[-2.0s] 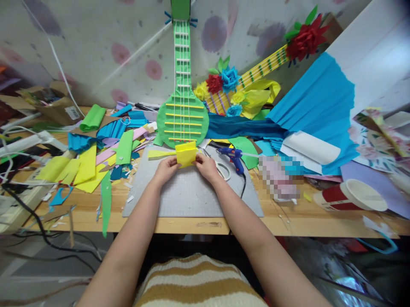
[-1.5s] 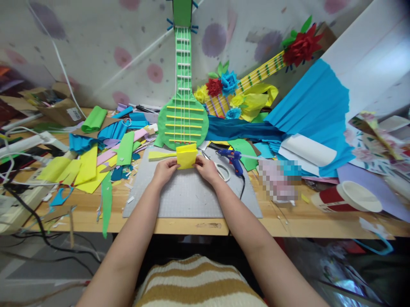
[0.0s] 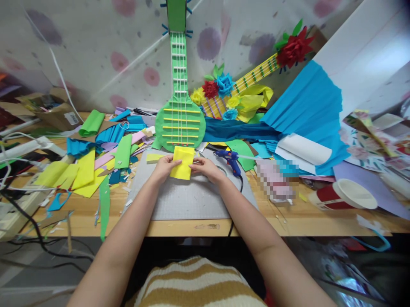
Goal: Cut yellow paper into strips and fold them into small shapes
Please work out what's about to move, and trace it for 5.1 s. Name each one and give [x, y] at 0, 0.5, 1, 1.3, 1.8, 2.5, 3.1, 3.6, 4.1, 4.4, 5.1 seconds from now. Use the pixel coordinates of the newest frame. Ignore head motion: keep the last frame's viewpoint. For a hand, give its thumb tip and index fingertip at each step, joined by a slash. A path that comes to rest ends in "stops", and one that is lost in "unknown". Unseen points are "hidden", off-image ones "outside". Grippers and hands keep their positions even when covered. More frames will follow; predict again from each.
folded yellow paper: [183, 163] [183, 169] [182, 170] [178, 169] [176, 170] [175, 171] [176, 173] [176, 173] [176, 172] [176, 172] [181, 172]
white-handled scissors: [217, 169] [217, 169] [217, 169] [211, 169] [212, 167] [201, 170] [202, 170] [201, 169] [202, 169] stops
left hand: [185, 162]/[184, 159] [185, 165]/[186, 165] [185, 170]/[186, 167] [181, 170]/[181, 167] [180, 173]/[180, 168] [179, 170]/[180, 168] [180, 171]/[181, 169] [180, 171]/[182, 168] [180, 171]/[181, 169] [180, 171]/[181, 169] [184, 172]/[186, 169]
right hand: [189, 167]/[190, 164] [189, 164]/[194, 162] [187, 164]/[193, 163] [209, 168]/[209, 165] [216, 175]/[218, 170] [201, 180]/[202, 180] [203, 179]/[205, 179] [203, 179]/[206, 178] [203, 177]/[207, 177] stops

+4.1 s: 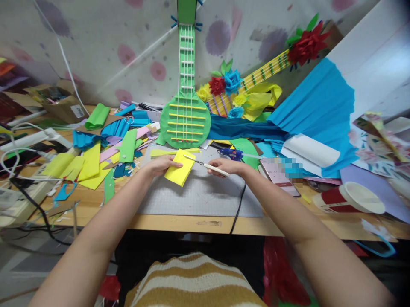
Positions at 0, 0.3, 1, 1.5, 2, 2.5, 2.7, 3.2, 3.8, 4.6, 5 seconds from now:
folded yellow paper: [180, 168] [179, 167] [185, 168] [185, 168] [186, 170] [186, 170] [184, 167] [185, 167] [185, 165] [178, 158] [172, 157]
white-handled scissors: [207, 165] [207, 165] [207, 163] [207, 162] [206, 162] [206, 161] [208, 153] [205, 153] [203, 155] [207, 162] [210, 166]
left hand: [185, 167]/[184, 165] [184, 167]/[184, 165] [188, 168]/[190, 165] [189, 167]/[190, 164] [191, 168]/[192, 165] [191, 167]/[192, 164] [189, 165]/[188, 163] [189, 163]/[188, 161] [187, 169]/[186, 166] [184, 160]/[181, 154] [175, 157]/[176, 152]
right hand: [207, 174]/[211, 174] [207, 174]/[211, 173] [207, 174]/[210, 171] [206, 171]/[210, 170] [202, 171]/[208, 169] [202, 168]/[207, 168] [204, 159]/[208, 162] [190, 159]/[201, 154] [189, 163]/[198, 156] unknown

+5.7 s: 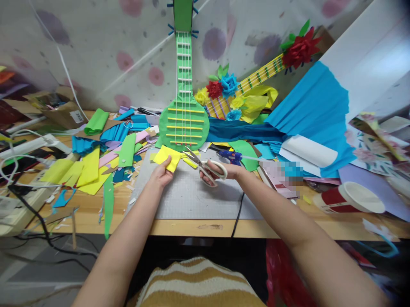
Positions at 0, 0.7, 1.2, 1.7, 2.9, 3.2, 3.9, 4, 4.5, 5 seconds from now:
folded yellow paper: [167, 158] [169, 159] [169, 160] [169, 160] [170, 161] [170, 161] [180, 164] stops
left hand: [170, 157]/[169, 152] [174, 159]/[170, 154] [175, 159]/[171, 155] [175, 159]/[171, 156] [175, 160]/[171, 156] [176, 161]/[172, 157] [184, 164]/[182, 161] stops
right hand: [206, 163]/[202, 178] [194, 176]/[198, 178] [195, 178]/[199, 177] [193, 176]/[201, 177] [193, 175]/[202, 177] [196, 178]/[203, 178] [196, 174]/[202, 176] stops

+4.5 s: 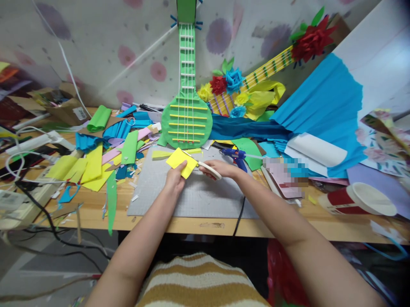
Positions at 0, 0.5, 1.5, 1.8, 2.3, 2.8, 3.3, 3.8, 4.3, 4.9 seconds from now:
folded yellow paper: [182, 162] [183, 163] [186, 164] [189, 168] [190, 178] [192, 162] [191, 162] [185, 156] [177, 155] [167, 153]
white-handled scissors: [204, 165] [205, 165] [205, 162] [210, 157] [202, 155] [215, 154] [213, 153] [209, 151] [211, 157] [204, 164]
left hand: [187, 162]/[185, 157] [187, 162]/[185, 157] [193, 164]/[191, 159] [196, 170]/[195, 164] [190, 182]/[195, 171] [187, 163]/[189, 162] [191, 167]/[189, 164] [187, 157]/[186, 153] [177, 157]/[178, 152] [167, 153]/[170, 151]
right hand: [197, 171]/[206, 174] [199, 172]/[207, 174] [198, 167]/[207, 171] [203, 160]/[208, 165] [196, 172]/[200, 163] [200, 161]/[209, 158] [198, 160]/[207, 156] [194, 153]/[203, 153] [205, 159]/[206, 162] [209, 154]/[203, 179]

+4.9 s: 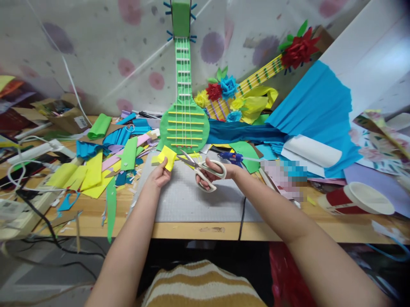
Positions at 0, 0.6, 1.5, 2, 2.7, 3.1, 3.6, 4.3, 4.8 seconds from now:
folded yellow paper: [167, 158] [164, 157] [164, 158] [166, 158] [168, 159] [168, 158] [168, 160] [174, 161] [176, 161]
left hand: [166, 158]/[169, 156] [163, 159]/[165, 154] [163, 159]/[165, 154] [165, 160]/[166, 154] [169, 160]/[169, 155] [169, 161]/[169, 154] [170, 161]/[170, 156] [174, 163]/[175, 159] [177, 163]/[177, 160]
right hand: [207, 158]/[202, 183] [206, 159]/[202, 184] [202, 157]/[203, 178] [199, 161]/[196, 178] [197, 161]/[194, 182] [198, 163]/[196, 181] [198, 160]/[195, 181] [194, 159]/[192, 178] [193, 156]/[190, 174]

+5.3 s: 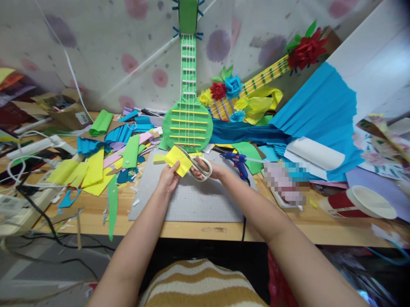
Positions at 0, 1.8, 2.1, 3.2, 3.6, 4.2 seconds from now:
folded yellow paper: [179, 160] [167, 158] stops
white-handled scissors: [197, 165] [207, 172] [207, 172] [204, 169] [200, 168] [202, 171]
left hand: [179, 162]/[179, 159] [166, 160]/[167, 154] [166, 160]/[167, 154] [170, 159]/[169, 152] stops
right hand: [194, 156]/[191, 170] [207, 162]/[207, 184] [203, 165]/[208, 185] [206, 159]/[200, 182] [204, 158]/[196, 181] [203, 163]/[199, 180]

